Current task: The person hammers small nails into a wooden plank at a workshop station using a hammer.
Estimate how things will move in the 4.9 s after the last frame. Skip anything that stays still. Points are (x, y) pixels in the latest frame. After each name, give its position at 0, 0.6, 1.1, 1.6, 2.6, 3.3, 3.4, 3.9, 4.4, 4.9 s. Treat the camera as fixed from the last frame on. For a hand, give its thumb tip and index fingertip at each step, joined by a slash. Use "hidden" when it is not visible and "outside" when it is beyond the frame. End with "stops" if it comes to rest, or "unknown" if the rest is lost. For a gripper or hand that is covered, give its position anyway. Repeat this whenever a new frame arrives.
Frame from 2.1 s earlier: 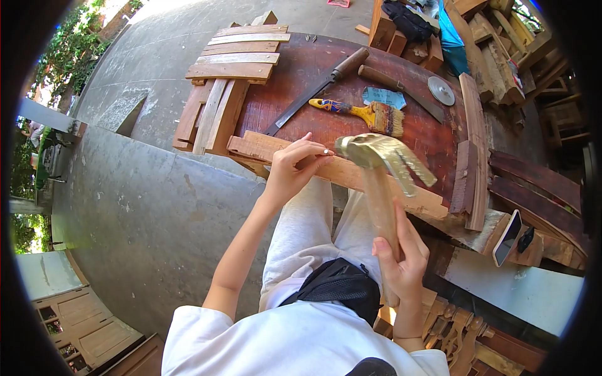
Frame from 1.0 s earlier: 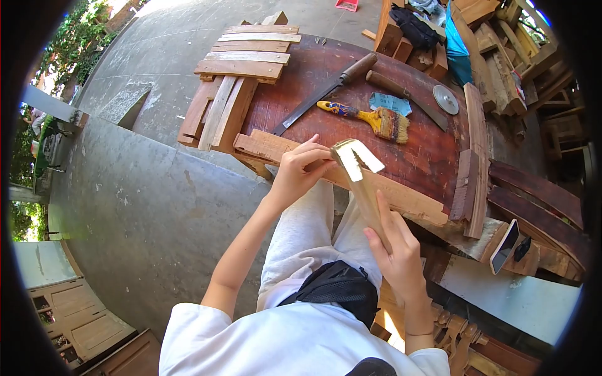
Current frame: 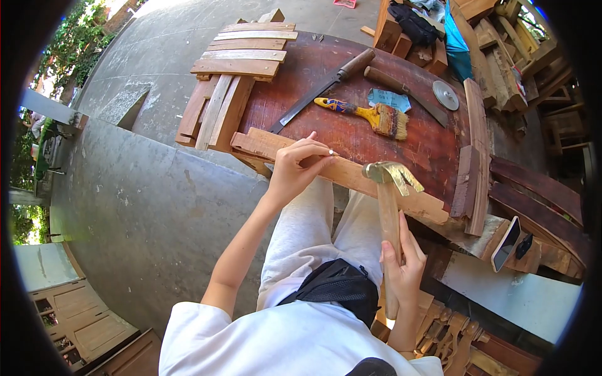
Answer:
claw hammer with wooden handle: (388, 216) (386, 231) (386, 231) (386, 231) (385, 230) (386, 230) (386, 230) (386, 230) (385, 229) (371, 201)

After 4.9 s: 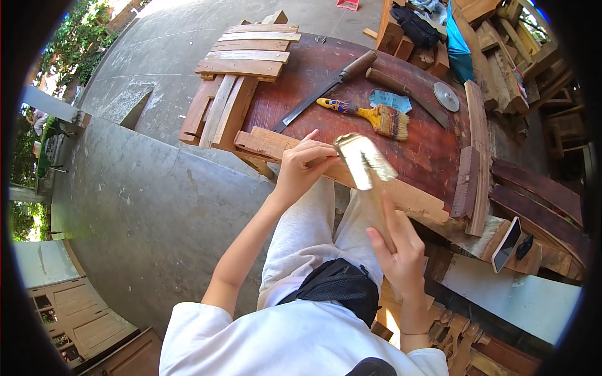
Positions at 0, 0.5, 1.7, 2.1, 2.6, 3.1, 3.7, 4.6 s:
claw hammer with wooden handle: (372, 198) (368, 191) (380, 230) (378, 228) (378, 229) (378, 229) (386, 221) (369, 201)
right hand: (370, 229)/(389, 190) (370, 225)/(385, 185) (376, 254)/(389, 225) (375, 253)/(387, 225) (374, 253)/(386, 225) (373, 253)/(386, 225) (380, 248)/(395, 218) (368, 232)/(382, 195)

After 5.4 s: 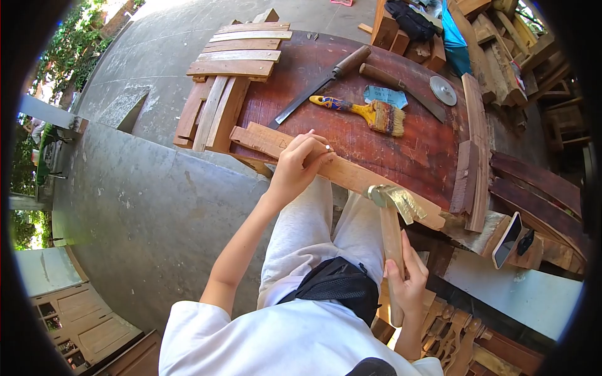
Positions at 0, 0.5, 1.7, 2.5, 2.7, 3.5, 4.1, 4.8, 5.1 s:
claw hammer with wooden handle: (392, 237) (396, 244) (403, 227) (402, 226) (402, 226) (400, 230) (367, 201) (365, 206) (381, 208)
right hand: (387, 261)/(402, 233) (391, 259)/(407, 238) (397, 245)/(412, 221) (396, 245)/(412, 221) (396, 245)/(411, 222) (394, 245)/(408, 220) (362, 227)/(379, 194) (360, 231)/(375, 198) (374, 235)/(392, 204)

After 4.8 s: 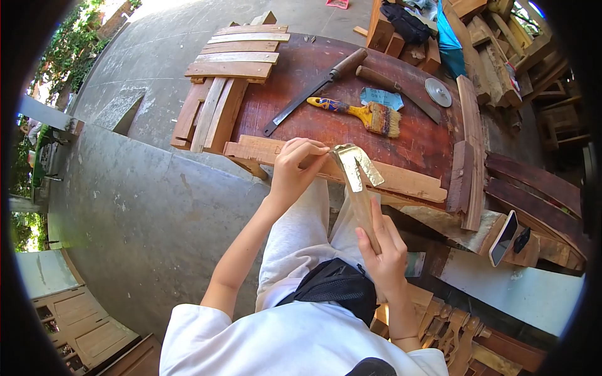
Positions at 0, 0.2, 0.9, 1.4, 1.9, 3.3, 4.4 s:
claw hammer with wooden handle: (363, 205) (379, 208) (387, 216) (386, 216) (384, 215) (379, 207) (384, 222)
right hand: (359, 230)/(374, 197) (372, 234)/(389, 203) (383, 232)/(398, 207) unknown

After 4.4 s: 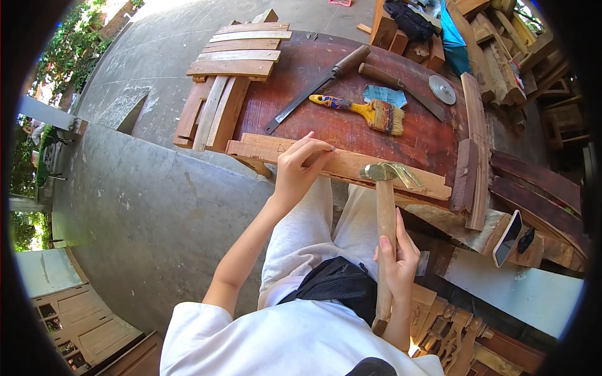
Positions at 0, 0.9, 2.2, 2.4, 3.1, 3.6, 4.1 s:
claw hammer with wooden handle: (387, 221) (386, 221) (384, 221) (385, 219) (387, 207) (384, 205) (394, 214)
small metal nail: (334, 149) (334, 151) (334, 151) (336, 154) (339, 154) (339, 153) (319, 132)

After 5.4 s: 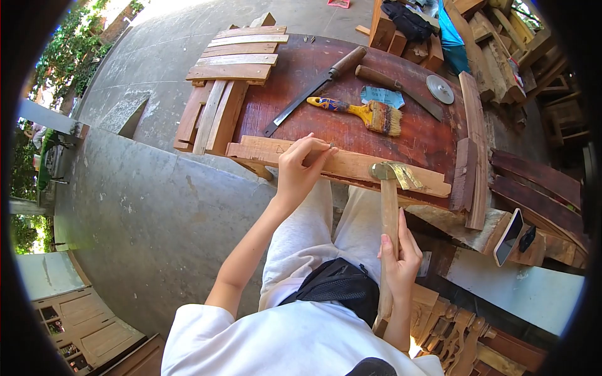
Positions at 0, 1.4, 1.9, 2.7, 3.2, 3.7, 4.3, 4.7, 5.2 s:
claw hammer with wooden handle: (389, 219) (372, 205) (397, 218) (391, 218) stops
small metal nail: (332, 146) (339, 150) (337, 147) (322, 147) (315, 146) stops
left hand: (331, 150)/(326, 149) (331, 154)/(331, 150) (332, 153)/(329, 149) (323, 155)/(321, 153) stops
right hand: (383, 237)/(399, 211) (367, 232)/(385, 199) (392, 234)/(405, 209) (387, 233)/(401, 206) (379, 233)/(395, 202) stops

